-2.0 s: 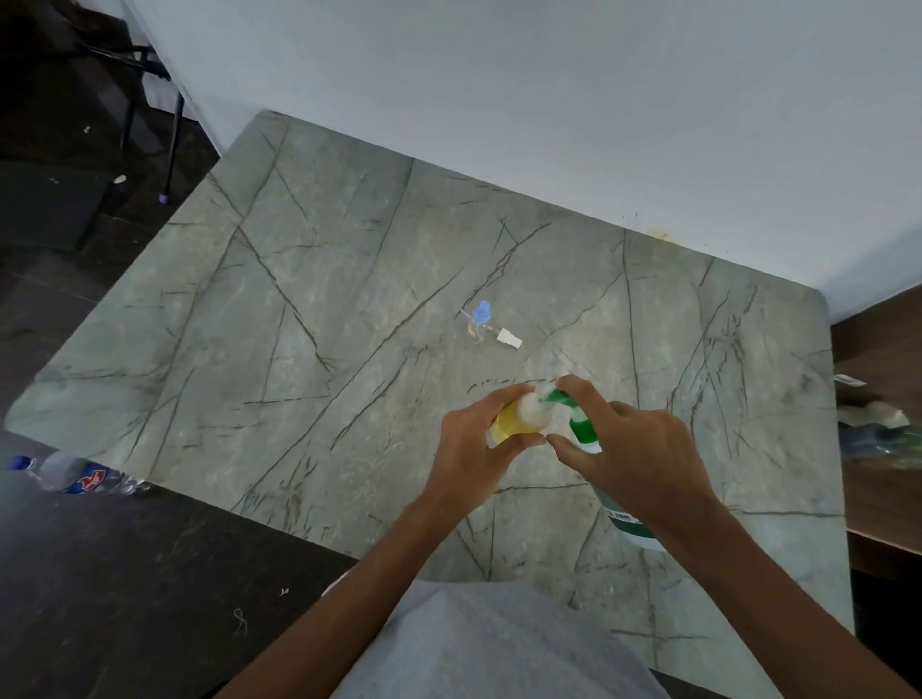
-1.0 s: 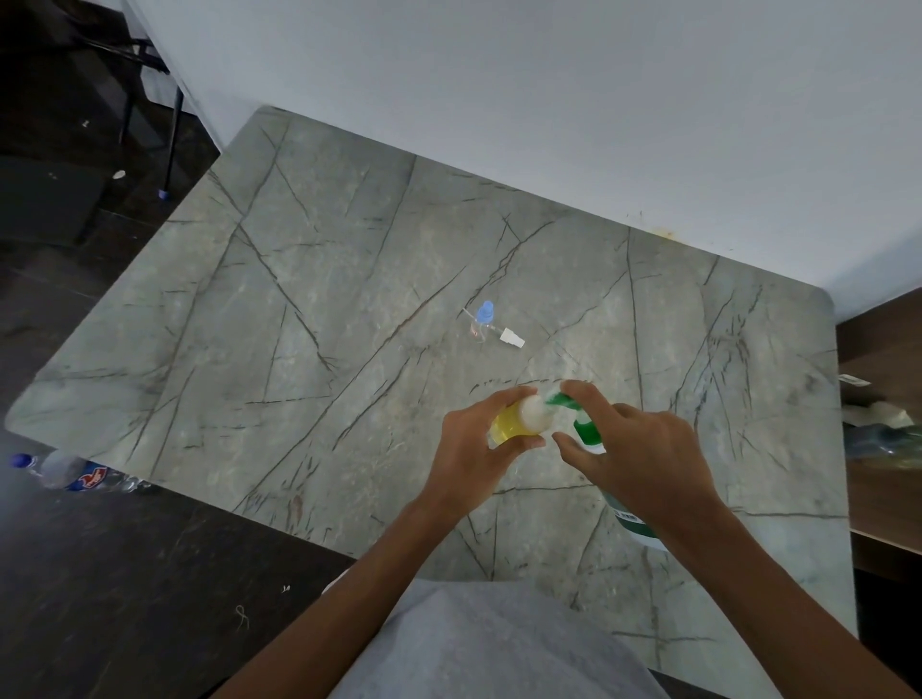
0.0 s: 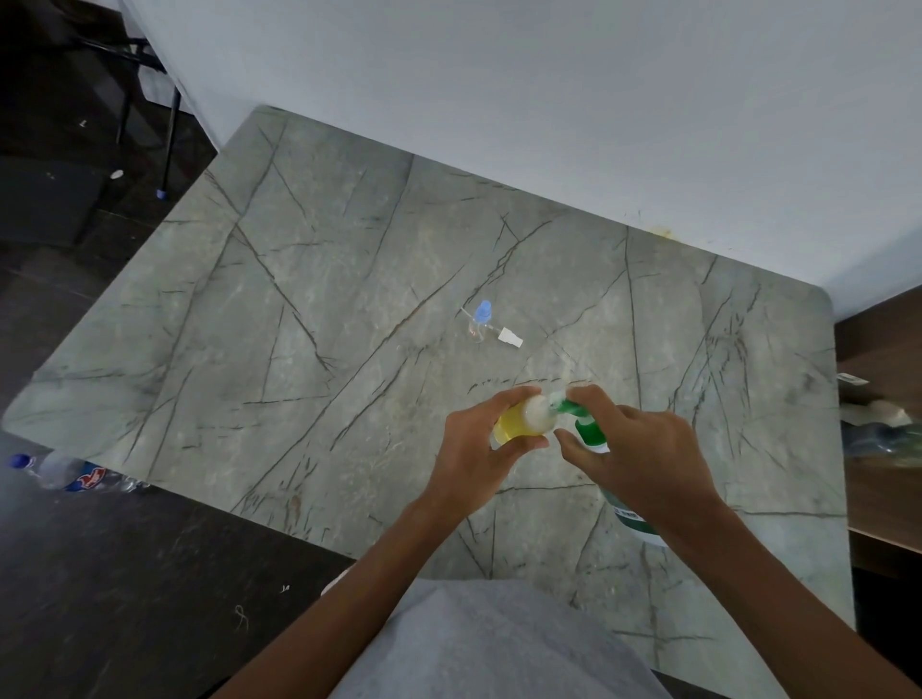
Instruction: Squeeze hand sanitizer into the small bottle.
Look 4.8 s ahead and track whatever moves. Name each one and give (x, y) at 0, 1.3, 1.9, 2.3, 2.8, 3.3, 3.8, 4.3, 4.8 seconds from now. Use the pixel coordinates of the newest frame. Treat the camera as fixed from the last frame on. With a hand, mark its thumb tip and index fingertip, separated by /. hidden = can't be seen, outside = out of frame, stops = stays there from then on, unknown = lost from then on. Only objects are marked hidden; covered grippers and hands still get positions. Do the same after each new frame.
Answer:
white sanitizer bottle with green pump: (611, 478) (613, 487) (617, 490) (618, 488) (621, 488) (632, 483) (642, 478) (641, 475) (652, 462)
small bottle of yellow liquid: (523, 419) (524, 424) (526, 427) (531, 428) (534, 430) (548, 431) (570, 433) (594, 438) (596, 434)
left hand: (548, 437)/(535, 387) (550, 444)/(535, 391) (551, 448)/(537, 397) (558, 449)/(543, 397) (561, 452)/(546, 400) (575, 451)/(553, 399) (591, 455)/(572, 404) (613, 460)/(595, 409) (612, 454)/(594, 410)
right hand: (557, 438)/(574, 397) (558, 446)/(574, 398) (559, 451)/(575, 401) (563, 451)/(580, 397) (569, 450)/(584, 407) (580, 459)/(604, 395) (599, 479)/(627, 401) (615, 480)/(654, 396) (640, 468)/(690, 386)

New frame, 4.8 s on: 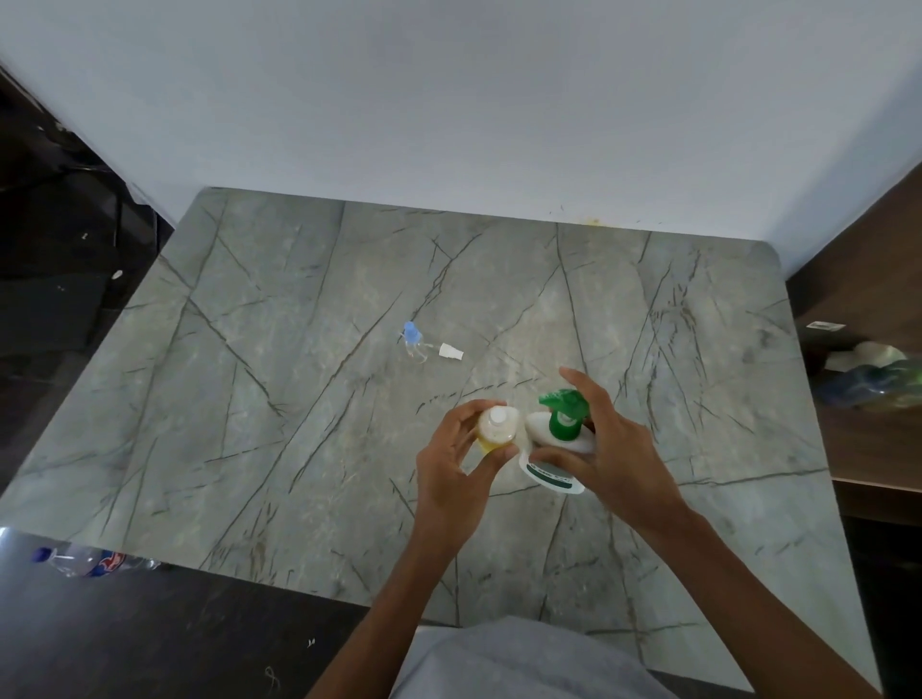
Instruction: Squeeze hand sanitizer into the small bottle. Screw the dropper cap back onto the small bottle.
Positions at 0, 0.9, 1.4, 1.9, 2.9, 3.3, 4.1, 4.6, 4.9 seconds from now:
white sanitizer bottle with green pump: (558, 447) (578, 356) stops
small bottle of yellow liquid: (496, 429) (497, 404) (474, 402) (432, 398) (390, 385) (407, 394) (435, 414) (434, 421) (430, 423)
white dropper cap with tube: (449, 352) (449, 352) (449, 352) (449, 352) (469, 349) (489, 366) (482, 397) (455, 404) (446, 401)
left hand: (514, 446)/(491, 406) (517, 419)/(496, 387) (495, 417)/(472, 385) (448, 411)/(429, 376) (407, 398)/(391, 364) (423, 403)/(409, 373) (455, 426)/(439, 386) stops
right hand: (531, 454)/(565, 365) (563, 360)/(597, 298) (566, 362)/(613, 308) (575, 367)/(623, 349) (467, 351)/(470, 337) (475, 373)/(477, 352) (462, 409)/(473, 379) (447, 425)/(445, 395) (417, 432)/(443, 386)

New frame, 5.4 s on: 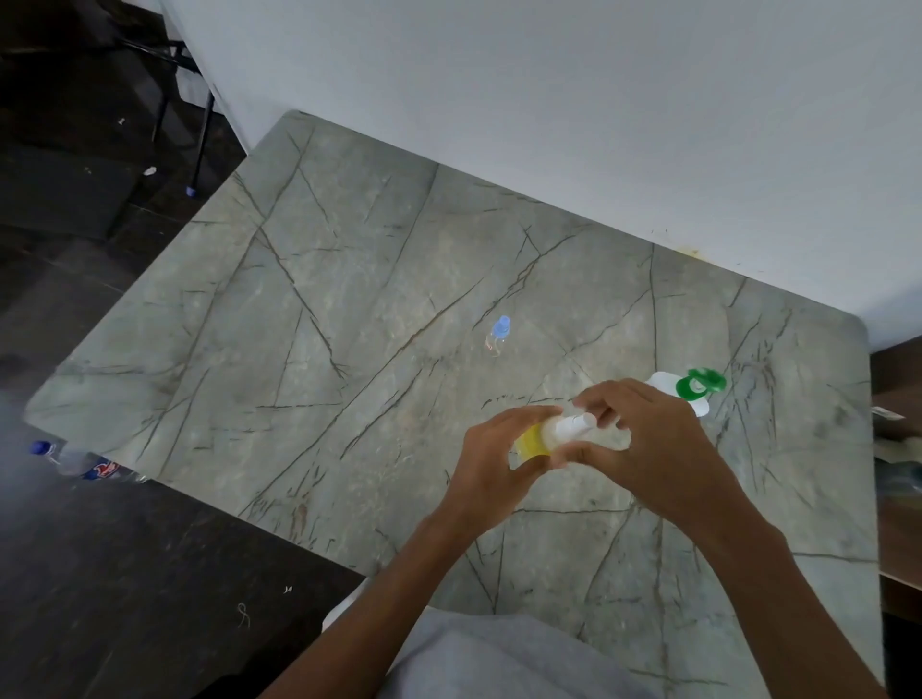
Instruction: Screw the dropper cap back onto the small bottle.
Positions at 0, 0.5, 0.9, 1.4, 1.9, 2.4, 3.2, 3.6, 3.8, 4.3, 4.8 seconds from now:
small bottle of yellow liquid: (534, 440) (531, 440) (524, 440) (528, 435) (524, 436) (535, 447) (528, 429) (551, 419) (566, 404) (572, 364) (571, 367)
white dropper cap with tube: (573, 425) (567, 427) (558, 426) (555, 420) (559, 422) (568, 431) (543, 410) (569, 407) (580, 390) (582, 350) (581, 352)
left hand: (564, 457)/(554, 406) (559, 457)/(550, 408) (557, 456)/(545, 410) (553, 450)/(545, 401) (551, 452)/(545, 406) (558, 461)/(556, 417) (548, 443)/(538, 401) (572, 433)/(566, 395) (574, 414)/(561, 375) (516, 369)/(518, 351) (498, 342)/(477, 313)
right hand: (552, 456)/(571, 409) (544, 466)/(561, 408) (539, 451)/(559, 415) (539, 464)/(548, 400) (546, 439)/(552, 408) (552, 439)/(568, 424) (568, 436)/(584, 411) (534, 438)/(559, 403) (545, 414)/(567, 389) (557, 369)/(575, 355) (551, 388)/(598, 369)

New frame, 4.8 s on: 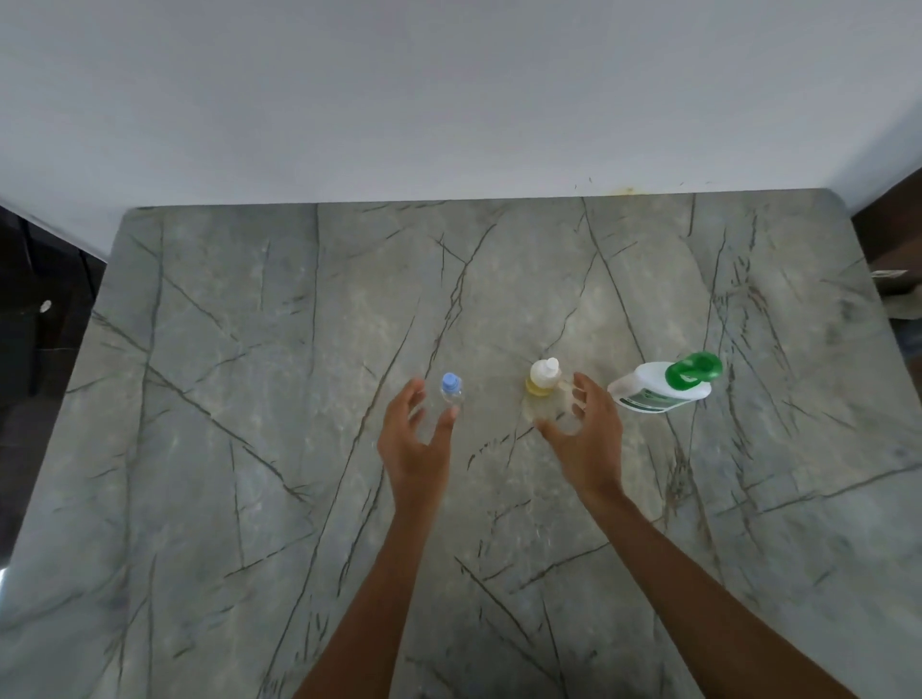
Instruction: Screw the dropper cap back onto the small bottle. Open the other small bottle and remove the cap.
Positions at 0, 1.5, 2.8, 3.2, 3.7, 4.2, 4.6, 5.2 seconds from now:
small clear bottle: (451, 401) (559, 400) (537, 430) (530, 426) (518, 419) (521, 426) stops
blue spray cap with tube: (451, 383) (600, 366) (582, 393) (573, 396) (549, 386) (547, 385) (554, 388) (553, 397)
left hand: (453, 406)/(417, 380) (599, 419)/(571, 383) (590, 450)/(569, 416) (586, 439)/(565, 405) (565, 435)/(541, 399) (562, 437)/(536, 395) (571, 444)/(539, 397) (564, 451)/(533, 403)
right hand: (533, 423)/(575, 379) (574, 396)/(592, 375) (550, 460)/(592, 372) (538, 468)/(585, 329) (540, 434)/(550, 300) (547, 422)/(540, 288) (543, 434)/(548, 284) (526, 483)/(554, 275)

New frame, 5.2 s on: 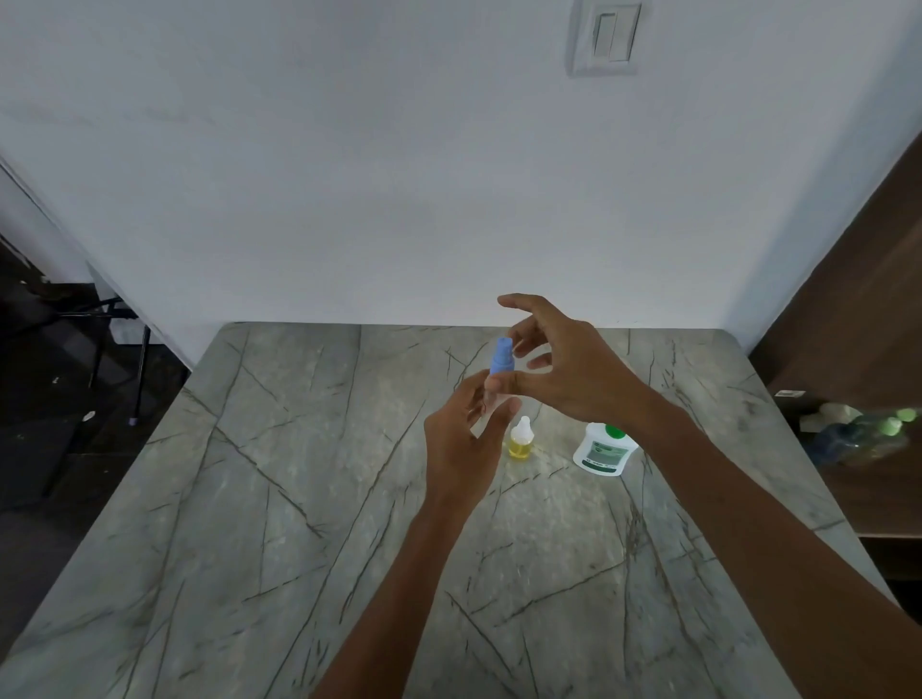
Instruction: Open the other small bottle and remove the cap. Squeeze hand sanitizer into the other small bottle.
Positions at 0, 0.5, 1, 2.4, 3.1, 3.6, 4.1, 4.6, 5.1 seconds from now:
small clear bottle: (493, 395) (485, 396) (467, 400) (462, 419) (435, 426) (429, 430) (448, 435) (463, 438) (499, 445)
blue spray cap with tube: (503, 356) (493, 357) (472, 362) (505, 309) (536, 400) (537, 406) (539, 433) (537, 443) (553, 428)
left hand: (512, 397)/(497, 378) (505, 400)/(492, 379) (485, 404)/(473, 386) (479, 431)/(465, 408) (451, 438)/(438, 414) (447, 440)/(435, 422) (466, 442)/(452, 427) (479, 448)/(463, 429) (518, 454)/(499, 434)
right hand: (488, 380)/(500, 297) (482, 380)/(486, 302) (471, 374)/(467, 308) (507, 319)/(512, 266) (526, 395)/(540, 388) (532, 411)/(531, 405) (540, 435)/(533, 434) (542, 448)/(531, 427) (565, 397)/(557, 384)

